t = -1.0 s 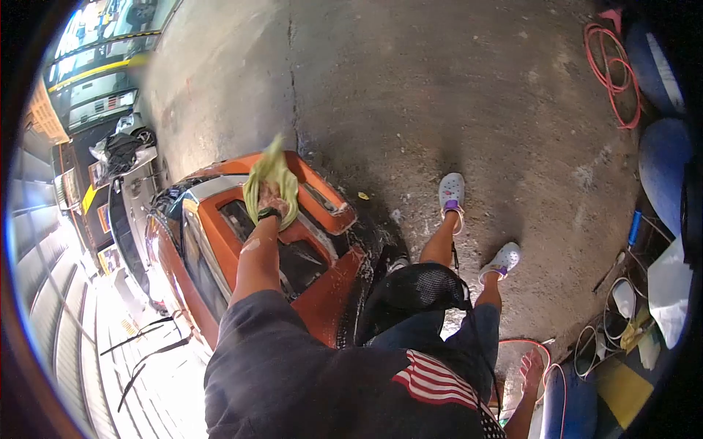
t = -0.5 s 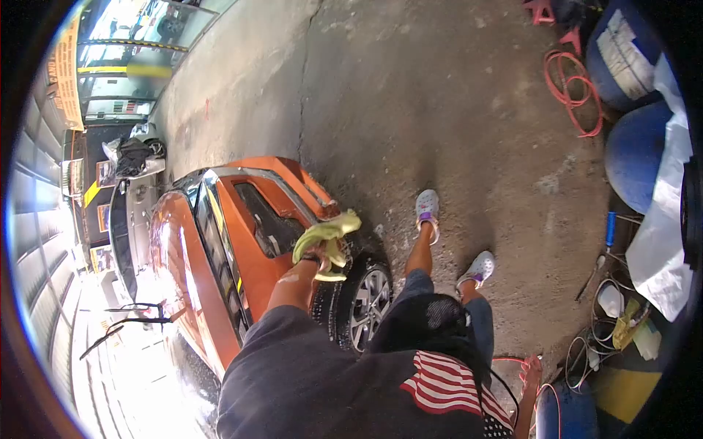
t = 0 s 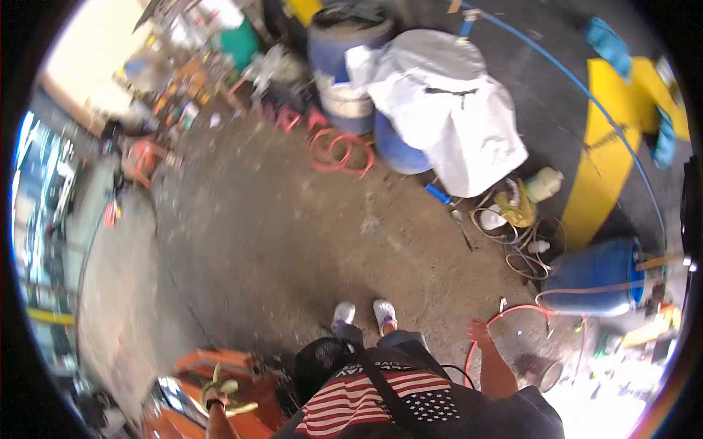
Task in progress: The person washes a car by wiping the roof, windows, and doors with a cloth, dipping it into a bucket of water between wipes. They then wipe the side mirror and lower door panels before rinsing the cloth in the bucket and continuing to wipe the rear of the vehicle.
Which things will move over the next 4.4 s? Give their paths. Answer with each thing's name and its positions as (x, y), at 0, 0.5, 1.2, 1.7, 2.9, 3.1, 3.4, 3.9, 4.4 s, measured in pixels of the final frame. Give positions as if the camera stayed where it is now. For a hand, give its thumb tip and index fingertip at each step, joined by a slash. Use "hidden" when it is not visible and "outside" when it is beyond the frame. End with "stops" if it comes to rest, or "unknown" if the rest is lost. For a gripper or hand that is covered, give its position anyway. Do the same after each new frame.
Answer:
yellow-green wash cloth: (219, 387) (308, 275) (562, 395) outside (603, 409) (626, 398) (626, 391) (611, 394) (598, 399)
left hand: (220, 390)/(218, 388) (304, 289)/(300, 283) (547, 395)/(559, 386) outside (613, 409)/(603, 416) (635, 386)/(626, 400) (635, 387)/(632, 392) (617, 399)/(615, 399) (599, 400)/(599, 401)
right hand: (471, 324)/(470, 318) (435, 373)/(438, 369) (561, 404)/(558, 403) outside (603, 416)/(603, 407) unknown

